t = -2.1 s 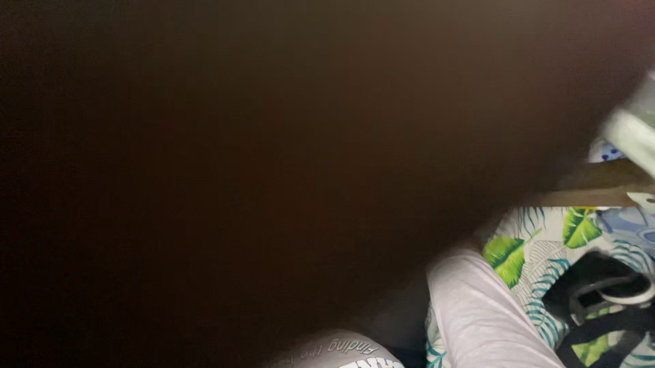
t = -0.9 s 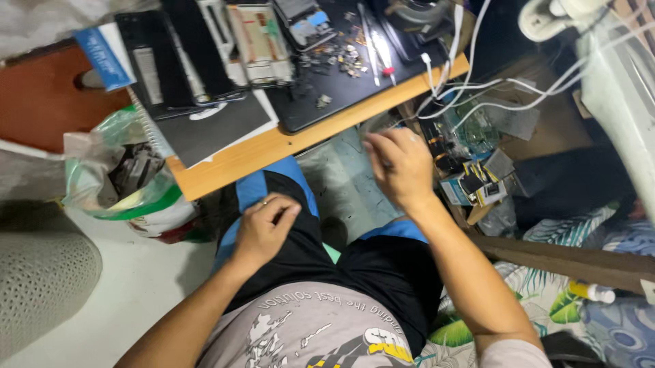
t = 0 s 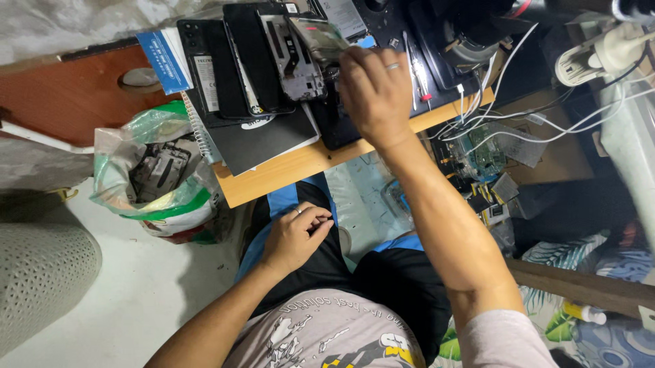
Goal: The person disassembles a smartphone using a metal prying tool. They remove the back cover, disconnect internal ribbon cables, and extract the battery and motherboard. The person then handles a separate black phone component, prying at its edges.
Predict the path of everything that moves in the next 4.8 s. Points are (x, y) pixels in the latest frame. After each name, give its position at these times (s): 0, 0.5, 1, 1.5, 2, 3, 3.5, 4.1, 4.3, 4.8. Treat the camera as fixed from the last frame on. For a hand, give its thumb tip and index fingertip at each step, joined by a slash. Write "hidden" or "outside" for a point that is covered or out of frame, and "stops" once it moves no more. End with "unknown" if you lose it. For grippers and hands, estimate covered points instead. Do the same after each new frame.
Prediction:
phone frame with cracked black screen: (322, 43) (349, 191) (363, 200) (367, 212) (360, 201) (348, 189) (342, 189) (362, 208) (364, 208) (365, 200)
left hand: (329, 222)/(326, 215) (294, 153)/(352, 164) (308, 163)/(359, 165) (323, 177)/(369, 184) (335, 183)/(371, 188) (318, 187)/(350, 187) (322, 186)/(354, 189) (353, 211)/(357, 182) (361, 222)/(358, 180) (365, 231)/(342, 174)
right hand: (343, 73)/(344, 57) (407, 203)/(413, 202) (419, 208)/(427, 192) (401, 192)/(404, 177) (365, 226)/(368, 219) (262, 220)/(250, 214) (297, 218)/(294, 206) (363, 217)/(364, 205) (365, 217)/(365, 206) (371, 211)/(367, 200)

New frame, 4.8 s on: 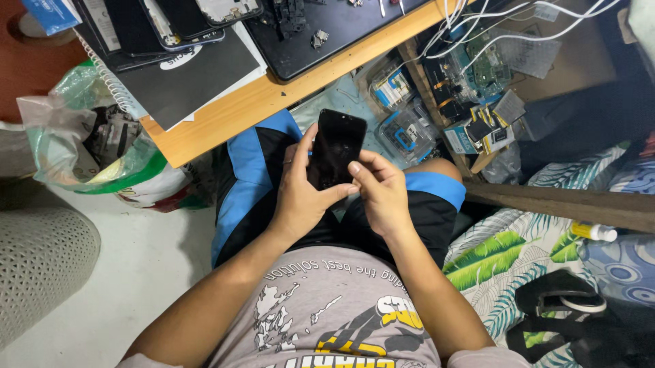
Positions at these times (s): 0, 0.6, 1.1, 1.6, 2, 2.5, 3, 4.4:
phone frame with cracked black screen: (337, 153) (342, 162) (309, 153) (300, 152) (300, 144) (303, 150) (303, 146) (311, 154)
left hand: (349, 188)/(313, 127) (310, 156)/(326, 133) (294, 144)/(327, 140) (275, 130)/(320, 135) (270, 124)/(317, 128) (271, 131)/(318, 133) (272, 126)/(321, 125) (284, 136)/(327, 138)
right hand: (354, 165)/(349, 153) (363, 160)/(350, 152) (352, 167)/(343, 146) (405, 130)/(407, 140) (409, 155)/(417, 148) (362, 127)/(364, 118) (356, 147)/(356, 140) (331, 146)/(341, 146)

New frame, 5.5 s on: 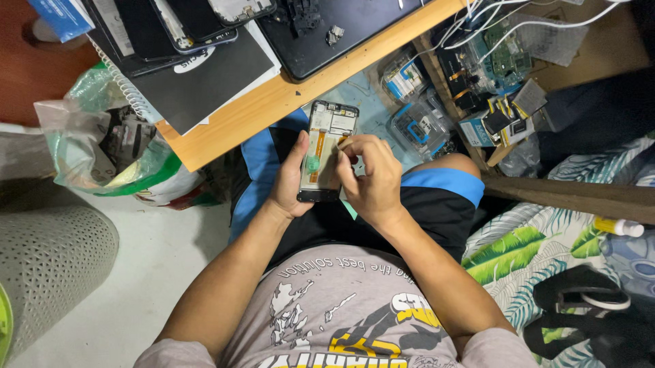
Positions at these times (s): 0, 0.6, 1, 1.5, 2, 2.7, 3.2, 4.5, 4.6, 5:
phone frame with cracked black screen: (326, 151) (331, 152) (330, 154) (335, 151) (339, 151) (339, 164) (344, 182) (318, 211) (319, 209) (324, 210)
left hand: (302, 135)/(337, 136) (308, 130)/(351, 142) (312, 134)/(345, 138) (314, 132)/(345, 138) (313, 135)/(356, 136) (340, 209)/(297, 113) (341, 220)/(350, 192) (307, 193)/(333, 184) (307, 193)/(332, 183) (311, 191)/(336, 179)
right hand: (340, 156)/(348, 154) (359, 143)/(362, 144) (340, 145)/(341, 129) (343, 168)/(346, 164) (347, 214)/(367, 189) (365, 207)/(392, 147) (361, 216)/(364, 143) (335, 203)/(355, 171) (335, 202)/(355, 170) (459, 144)/(475, 129)

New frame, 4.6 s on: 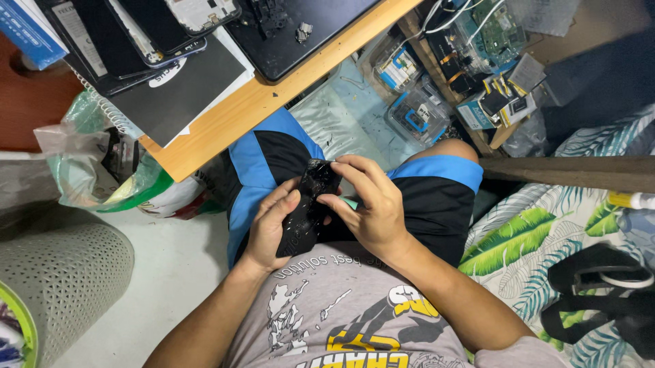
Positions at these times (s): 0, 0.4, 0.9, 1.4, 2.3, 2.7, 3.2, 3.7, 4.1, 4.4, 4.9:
phone frame with cracked black screen: (306, 208) (312, 208) (311, 208) (312, 203) (332, 201) (335, 197) (327, 204) (331, 203) (330, 205) (329, 207) (327, 202)
small spray bottle with black cap: hidden hidden hidden outside (372, 213) (369, 187) (374, 187) (363, 183) (364, 183) (357, 188) (369, 181)
left hand: (293, 192)/(319, 180) (297, 190)/(323, 176) (296, 187)/(318, 175) (296, 182)/(323, 172) (324, 203)/(337, 187) (324, 201)/(337, 184) (315, 198)/(333, 182) (325, 205)/(336, 190) (324, 204)/(336, 190) (324, 203)/(336, 190) (306, 189)/(331, 175)
right hand: (321, 199)/(337, 165) (439, 129)/(452, 111) unknown

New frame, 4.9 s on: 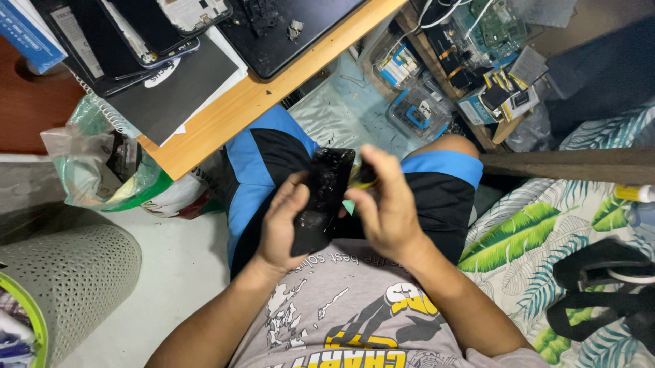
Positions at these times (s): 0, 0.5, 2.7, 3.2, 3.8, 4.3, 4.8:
phone frame with cracked black screen: (322, 199) (316, 203) (316, 204) (308, 196) (303, 189) (297, 186) (299, 185)
left hand: (301, 187)/(327, 173) (285, 185)/(328, 169) (294, 188)/(325, 168) (282, 177)/(319, 159) (276, 170)/(313, 152) stops

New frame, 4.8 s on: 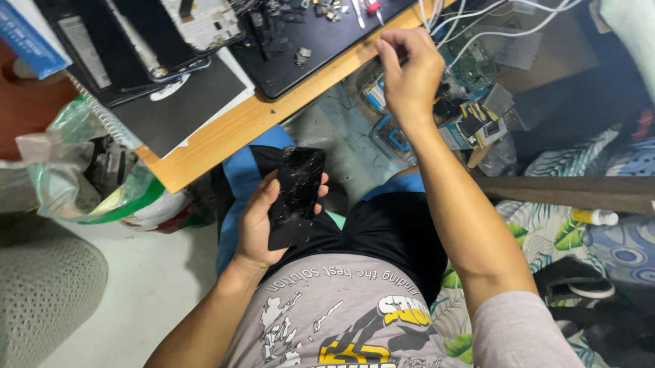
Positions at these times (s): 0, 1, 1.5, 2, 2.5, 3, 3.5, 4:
phone frame with cracked black screen: (296, 197) (308, 179) (316, 179) (292, 186) (292, 184) (290, 185) (292, 184) (306, 193)
flat metal prying tool: hidden hidden hidden outside outside (377, 1) (393, 17) (394, 67)
left hand: (272, 181)/(306, 164) (300, 193)/(311, 176) (308, 213)/(305, 192) (282, 196)/(293, 175) (282, 199)/(291, 179) (282, 201)/(291, 181) (284, 201)/(291, 179) (296, 214)/(302, 197)
right hand: (379, 43)/(385, 40) (307, 193)/(325, 141) (312, 206)/(326, 148) (388, 25)/(393, 26) (387, 9)/(393, 13) (387, 18)/(391, 10) (398, 32)/(400, 32) (388, 117)/(389, 114)

